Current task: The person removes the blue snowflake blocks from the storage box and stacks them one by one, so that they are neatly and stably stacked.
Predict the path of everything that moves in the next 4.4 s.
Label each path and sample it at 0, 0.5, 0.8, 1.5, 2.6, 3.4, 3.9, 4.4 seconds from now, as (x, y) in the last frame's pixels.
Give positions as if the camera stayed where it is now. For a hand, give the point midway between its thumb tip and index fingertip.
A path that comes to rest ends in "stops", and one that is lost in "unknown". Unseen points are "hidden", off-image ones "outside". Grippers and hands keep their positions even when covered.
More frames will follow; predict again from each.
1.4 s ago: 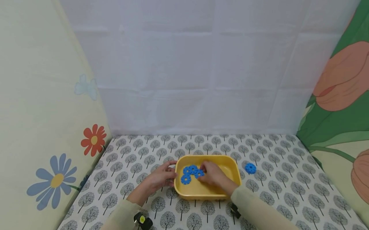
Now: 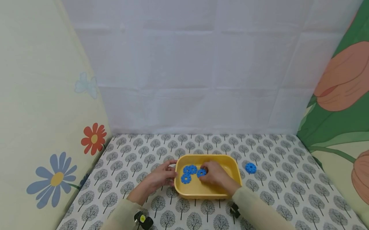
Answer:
blue snowflake block: (202, 173) (203, 169) (208, 167) (226, 163) (251, 162) (253, 164) stops
right hand: (188, 174) (189, 169) (194, 167) (212, 162) (237, 159) (238, 162) (238, 165) (237, 166)

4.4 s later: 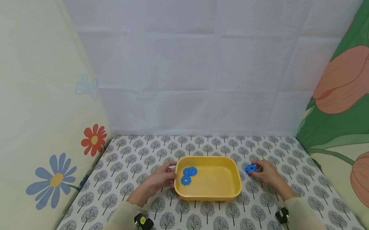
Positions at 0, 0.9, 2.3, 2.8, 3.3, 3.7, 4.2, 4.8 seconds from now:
right hand: (237, 167) (237, 165) (195, 160) (185, 164) (181, 168) (180, 170) stops

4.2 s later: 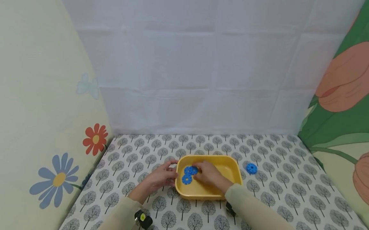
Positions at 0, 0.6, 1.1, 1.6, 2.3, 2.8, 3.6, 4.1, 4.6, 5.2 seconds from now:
blue snowflake block: (194, 171) (194, 172) (195, 172) (196, 173) (202, 171) (207, 169) (228, 165) (240, 164) (252, 163) (256, 166)
right hand: (181, 170) (180, 170) (181, 171) (181, 174) (187, 171) (193, 169) (214, 166) (225, 162) (237, 161) (241, 163)

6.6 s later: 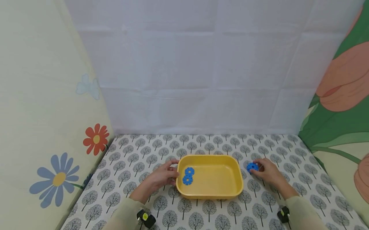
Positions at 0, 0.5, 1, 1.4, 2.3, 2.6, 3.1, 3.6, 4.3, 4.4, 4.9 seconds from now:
right hand: (239, 166) (239, 164) (229, 157) (213, 157) (186, 164) (180, 167) (176, 174) (174, 179) stops

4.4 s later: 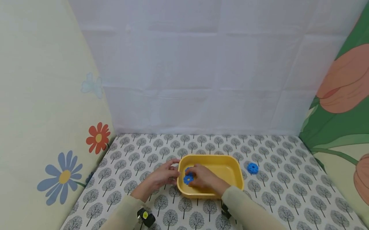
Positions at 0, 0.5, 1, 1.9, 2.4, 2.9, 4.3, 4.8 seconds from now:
blue snowflake block: (188, 180) (188, 180) (188, 180) (202, 170) (212, 169) (224, 166) (256, 164) (255, 166)
right hand: (175, 179) (175, 179) (175, 180) (189, 170) (199, 169) (211, 167) (243, 162) (242, 164)

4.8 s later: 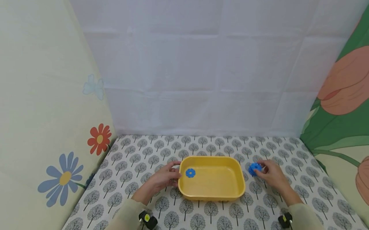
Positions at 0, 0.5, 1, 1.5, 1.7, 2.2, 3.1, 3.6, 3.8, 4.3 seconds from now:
right hand: (243, 166) (242, 167) (242, 167) (242, 167) (241, 167) (239, 159) (206, 157) (190, 162) (187, 164) (181, 169)

